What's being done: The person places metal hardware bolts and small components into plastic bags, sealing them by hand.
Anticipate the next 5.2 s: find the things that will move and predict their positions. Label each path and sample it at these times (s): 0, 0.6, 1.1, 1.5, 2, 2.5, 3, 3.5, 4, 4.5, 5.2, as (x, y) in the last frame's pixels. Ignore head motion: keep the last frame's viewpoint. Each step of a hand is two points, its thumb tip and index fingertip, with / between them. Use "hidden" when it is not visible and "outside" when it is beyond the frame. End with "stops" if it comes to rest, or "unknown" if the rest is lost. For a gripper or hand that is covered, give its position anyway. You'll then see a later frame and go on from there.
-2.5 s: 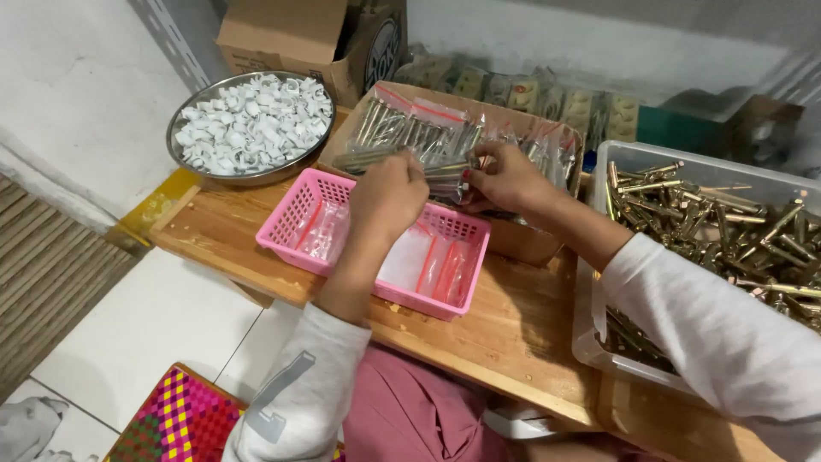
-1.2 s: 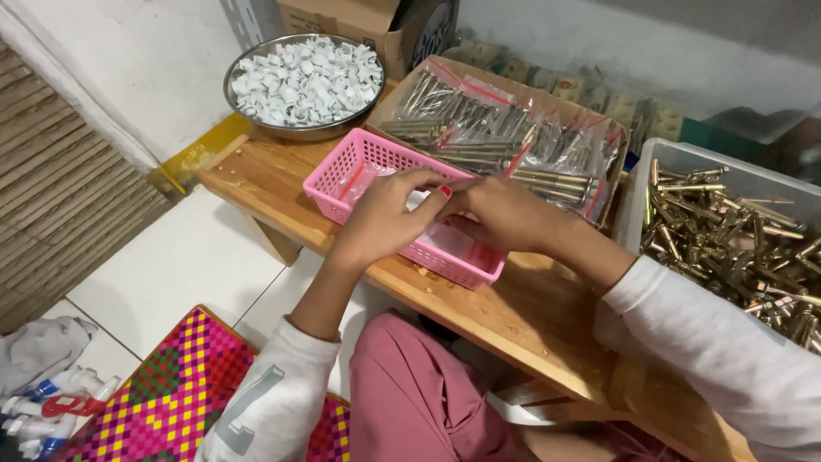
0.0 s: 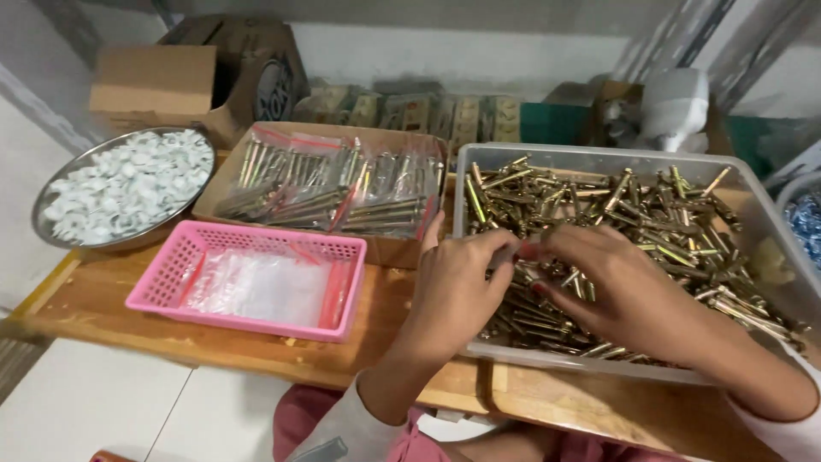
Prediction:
small clear red-striped zip bag: (505, 255) (589, 243) (574, 216) (564, 240) (558, 235) (563, 232) (564, 234) (548, 213) (547, 227) (552, 270) (543, 271)
long brass anchor bolt: hidden hidden hidden hidden hidden hidden hidden hidden (704, 179) (622, 228) (590, 243)
left hand: (509, 257)/(520, 250) (612, 281)/(619, 240) (604, 240)/(607, 211) (593, 283)/(605, 233) (584, 270)/(600, 229) (598, 257)/(598, 230) (598, 269)/(596, 234) (584, 246)/(582, 198) (587, 237)/(594, 208) (583, 294)/(593, 275) (578, 283)/(582, 272)
right hand: (534, 293)/(516, 263) (647, 289)/(584, 270) (769, 221)/(704, 193) outside/(779, 138) (687, 250)/(657, 224) (684, 201)/(667, 197) (631, 205)/(627, 190) (637, 218)/(639, 209) (783, 153)/(750, 154) (683, 212)/(648, 200) (588, 276)/(564, 262)

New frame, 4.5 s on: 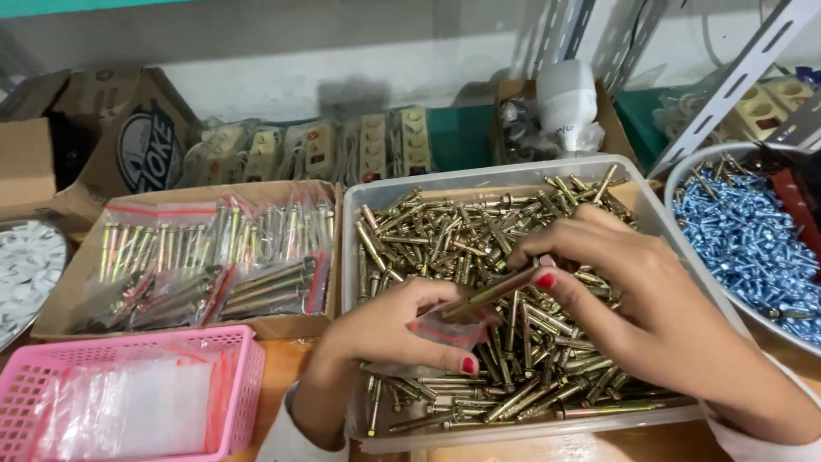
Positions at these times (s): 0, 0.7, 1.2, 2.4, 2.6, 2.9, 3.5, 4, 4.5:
long brass anchor bolt: (490, 294) (466, 309) (451, 319) (467, 337) (459, 345) (458, 350) (453, 356) (457, 362) hidden
long brass anchor bolt: hidden hidden hidden hidden hidden hidden hidden (545, 271) (495, 287)
left hand: (473, 364)/(490, 326) (463, 355)/(479, 324) (469, 355)/(458, 346) (454, 309)/(501, 314) (456, 319)/(497, 316) (462, 325)/(497, 324) (462, 333)/(495, 315) (469, 344)/(487, 331) (473, 352)/(465, 341)
right hand: (543, 272)/(515, 253) (470, 349)/(448, 330) (476, 345)/(475, 332) (569, 238)/(563, 240) (566, 237)/(569, 244) (513, 212)/(492, 213) (535, 201)/(515, 186) (599, 286)/(598, 250) (531, 285)/(532, 248)

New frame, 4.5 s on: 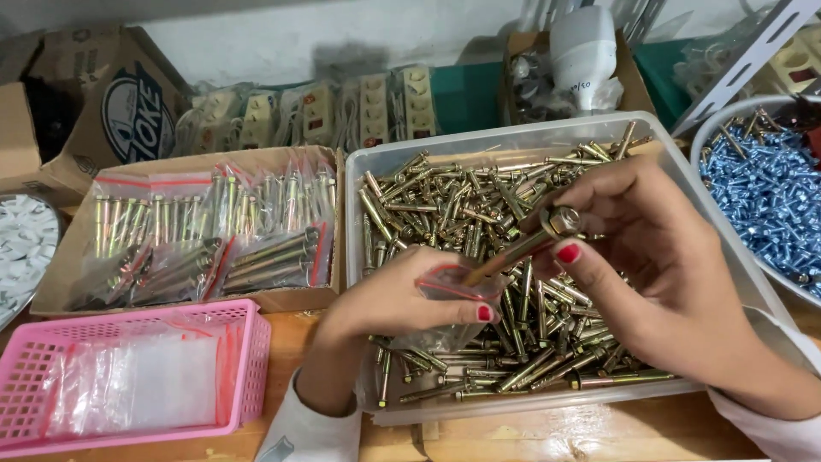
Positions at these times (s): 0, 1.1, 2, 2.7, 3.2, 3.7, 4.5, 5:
small clear red-striped zip bag: (446, 308) (455, 299) (439, 265) (443, 268) (441, 267) (443, 264) (446, 280) (448, 283)
long brass anchor bolt: hidden hidden hidden hidden hidden (595, 346) (518, 203) (470, 236)
left hand: (490, 318)/(481, 306) (481, 278)/(503, 276) (447, 230)/(479, 241) (447, 231)/(474, 245) (444, 230)/(472, 245) (447, 229)/(476, 240) (471, 297)/(488, 259) (475, 303)/(479, 289)
right hand: (561, 246)/(562, 205) (538, 264)/(501, 250) (672, 312)/(581, 326) (648, 331)/(581, 312) (634, 324)/(559, 319) (610, 356)/(593, 344) (546, 190)/(565, 124) (488, 236)/(504, 198)

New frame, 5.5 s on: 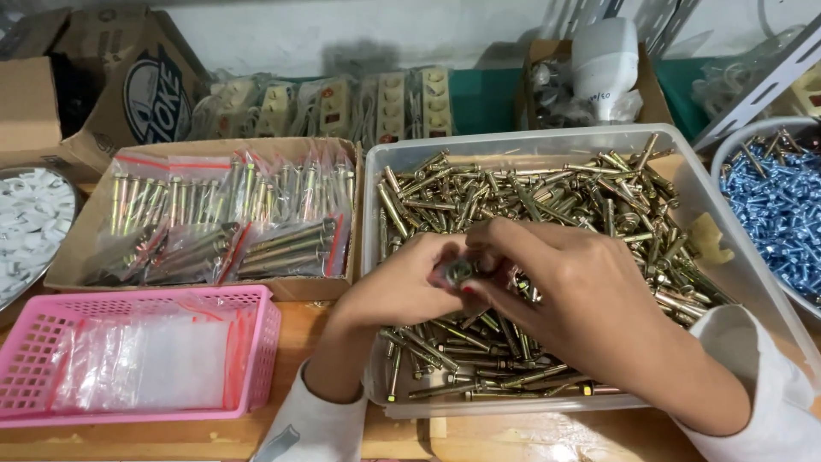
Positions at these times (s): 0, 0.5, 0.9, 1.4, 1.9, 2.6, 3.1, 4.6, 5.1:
small clear red-striped zip bag: (458, 278) (452, 274) (473, 274) (469, 273) (534, 278) (550, 290) (554, 298) (553, 298) (569, 299)
left hand: (490, 303)/(483, 291) (485, 302)/(477, 286) (487, 269)/(480, 235) (477, 261)/(471, 252) (511, 291)/(510, 281) (505, 282)/(511, 283) (504, 288)/(499, 301) (518, 291)/(515, 296) (535, 289)/(536, 289)
right hand: (476, 285)/(480, 251) (482, 281)/(483, 281) (511, 246)/(511, 253) (522, 291)/(515, 279) (583, 282)/(583, 302) (620, 286)/(628, 313) (613, 297)/(627, 332) (596, 283)/(589, 289) (570, 301)/(566, 284)

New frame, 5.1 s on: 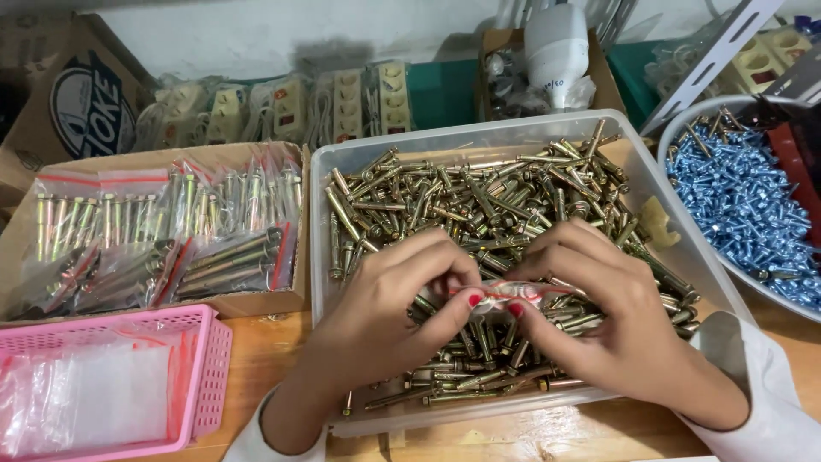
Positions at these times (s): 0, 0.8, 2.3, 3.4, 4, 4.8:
small clear red-striped zip bag: (507, 299) (520, 296) (523, 299) (525, 298) (519, 296) (515, 295)
left hand: (471, 291)/(473, 290) (516, 287)/(515, 299) (510, 292)/(507, 296) (515, 293)/(507, 290) (516, 300)/(518, 288) (500, 297)/(510, 289)
right hand: (508, 300)/(505, 282) (531, 288)/(532, 297) (532, 289)/(536, 288) (535, 290)/(536, 290) (544, 282)/(542, 289) (541, 289)/(539, 284)

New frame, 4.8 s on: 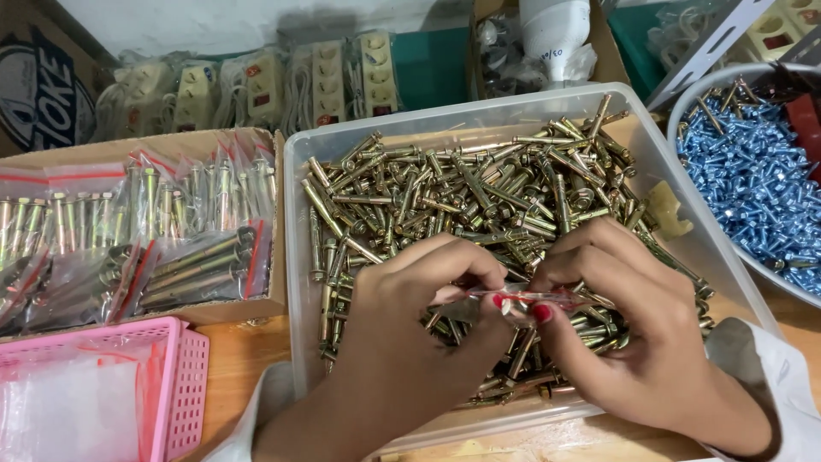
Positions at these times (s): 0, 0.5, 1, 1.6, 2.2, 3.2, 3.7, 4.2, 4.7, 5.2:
small clear red-striped zip bag: (511, 305) (492, 290) (518, 300) (503, 305) (535, 314) (516, 311) (526, 319) (524, 318) (523, 323) (518, 321)
left hand: (494, 309)/(505, 301) (480, 291)/(481, 277) (483, 292)/(481, 289) (523, 316)/(520, 277) (499, 299)/(510, 309) (490, 299)/(480, 305) (500, 303)/(491, 313) (505, 305)/(496, 307) (493, 304)/(497, 322) (496, 298)/(495, 317)
right hand: (540, 298)/(538, 290) (552, 278)/(552, 282) (545, 288)/(546, 290) (542, 299)/(539, 300) (528, 310)/(532, 301) (529, 306)/(526, 299) (530, 317)/(531, 310) (541, 313)/(545, 311) (528, 317)/(534, 307) (525, 313)/(535, 309)

